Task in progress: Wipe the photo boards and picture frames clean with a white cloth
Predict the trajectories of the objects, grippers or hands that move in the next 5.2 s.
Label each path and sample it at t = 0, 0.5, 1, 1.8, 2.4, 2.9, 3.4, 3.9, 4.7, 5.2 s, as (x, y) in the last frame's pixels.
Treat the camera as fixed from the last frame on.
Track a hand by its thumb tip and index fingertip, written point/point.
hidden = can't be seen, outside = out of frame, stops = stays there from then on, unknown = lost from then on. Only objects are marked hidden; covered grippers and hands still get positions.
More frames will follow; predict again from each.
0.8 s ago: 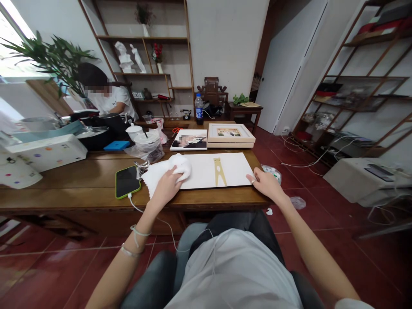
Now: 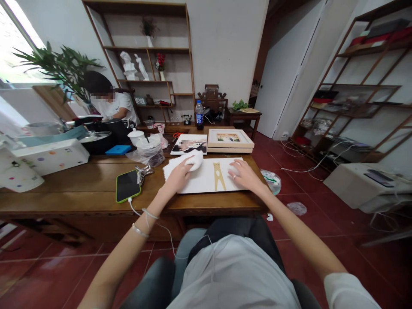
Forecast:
white cloth: (183, 166) (187, 162) (190, 189) (193, 170) (196, 169) (206, 164) (212, 185) (213, 163) (219, 163) (221, 161)
left hand: (190, 172)/(196, 169) (197, 169)/(199, 168) (188, 208)/(200, 210) (202, 181)/(205, 181) (207, 178)/(207, 181) (217, 171)/(220, 170) (222, 200)/(227, 199) (228, 168)/(230, 167) (233, 170)/(232, 171) (234, 166)/(234, 167)
right hand: (230, 174)/(227, 167) (236, 169)/(233, 165) (236, 169)/(234, 165) (236, 169)/(234, 165) (236, 169)/(234, 165) (236, 169)/(234, 165) (236, 169)/(233, 165) (240, 168)/(235, 165) (241, 169)/(234, 165) (243, 167)/(236, 164)

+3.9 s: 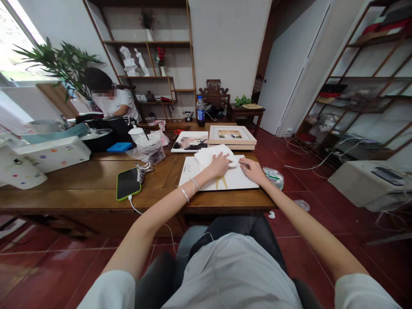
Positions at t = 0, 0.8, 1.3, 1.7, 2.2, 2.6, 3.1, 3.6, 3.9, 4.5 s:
white cloth: (214, 160) (220, 160) (222, 158) (228, 185) (218, 159) (222, 181) (217, 162) (216, 176) (215, 181) (201, 164)
left hand: (230, 165)/(231, 164) (235, 167)/(233, 168) (236, 164)/(236, 164) (239, 201)/(240, 202) (231, 166)/(234, 163) (231, 193)/(235, 194) (230, 172)/(230, 172) (223, 187)/(227, 188) (222, 193)/(226, 195) (213, 171)/(215, 172)

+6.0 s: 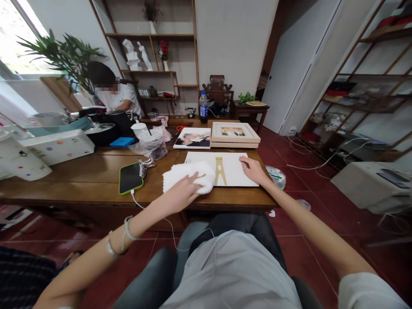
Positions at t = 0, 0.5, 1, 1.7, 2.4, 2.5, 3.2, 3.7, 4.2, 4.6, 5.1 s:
white cloth: (189, 178) (188, 161) (184, 175) (197, 174) (199, 156) (200, 158) (202, 154) (215, 165) (215, 164) (224, 167) (221, 169)
left hand: (198, 191)/(201, 192) (196, 170)/(197, 172) (187, 187)/(190, 191) (198, 188)/(205, 189) (204, 165)/(208, 166) (204, 168)/(209, 168) (211, 162)/(213, 162) (222, 175)/(228, 174) (226, 173)/(229, 171) (234, 175)/(239, 175) (231, 178)/(232, 179)

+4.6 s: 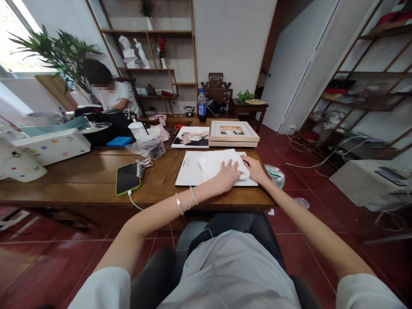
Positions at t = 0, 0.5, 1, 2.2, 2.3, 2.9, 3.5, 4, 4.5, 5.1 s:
white cloth: (223, 167) (220, 169) (228, 154) (222, 162) (221, 169) (214, 158) (214, 185) (212, 156) (206, 176) (200, 159)
left hand: (232, 175)/(238, 175) (229, 178)/(231, 179) (241, 159)/(242, 160) (232, 170)/(234, 171) (232, 180)/(234, 181) (225, 167)/(227, 165) (220, 200)/(226, 200) (220, 163)/(222, 166) (215, 188)/(220, 189) (208, 167)/(208, 169)
right hand: (244, 163)/(236, 159) (244, 164)/(237, 162) (251, 159)/(246, 156) (245, 165)/(235, 160) stops

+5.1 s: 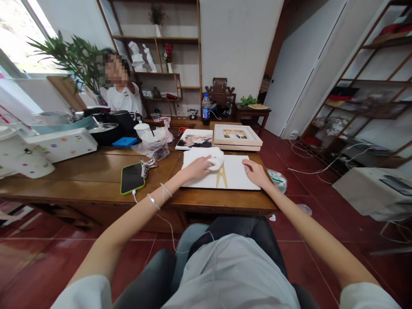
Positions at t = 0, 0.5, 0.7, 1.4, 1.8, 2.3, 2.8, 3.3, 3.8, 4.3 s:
white cloth: (203, 161) (196, 174) (192, 186) (194, 158) (187, 181) (192, 162) (194, 177) (199, 165) (201, 169) (200, 170)
left hand: (211, 170)/(211, 171) (204, 187)/(208, 189) (197, 202)/(201, 206) (201, 167)/(199, 170) (188, 197)/(190, 201) (198, 171)/(198, 173) (203, 190)/(204, 193) (206, 175)/(208, 177) (210, 178)/(213, 179) (209, 181)/(209, 183)

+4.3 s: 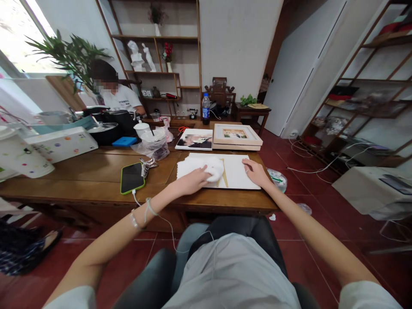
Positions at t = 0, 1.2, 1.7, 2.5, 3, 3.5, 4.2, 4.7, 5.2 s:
white cloth: (200, 170) (216, 169) (222, 168) (223, 161) (227, 191) (229, 156) (225, 182) (218, 159) (220, 184)
left hand: (209, 181)/(209, 183) (226, 178)/(226, 177) (231, 177)/(235, 178) (235, 169)/(238, 168) (240, 205)/(242, 205) (246, 159)/(242, 161) (236, 194)/(238, 196) (233, 169)/(234, 166) (230, 201)/(232, 201)

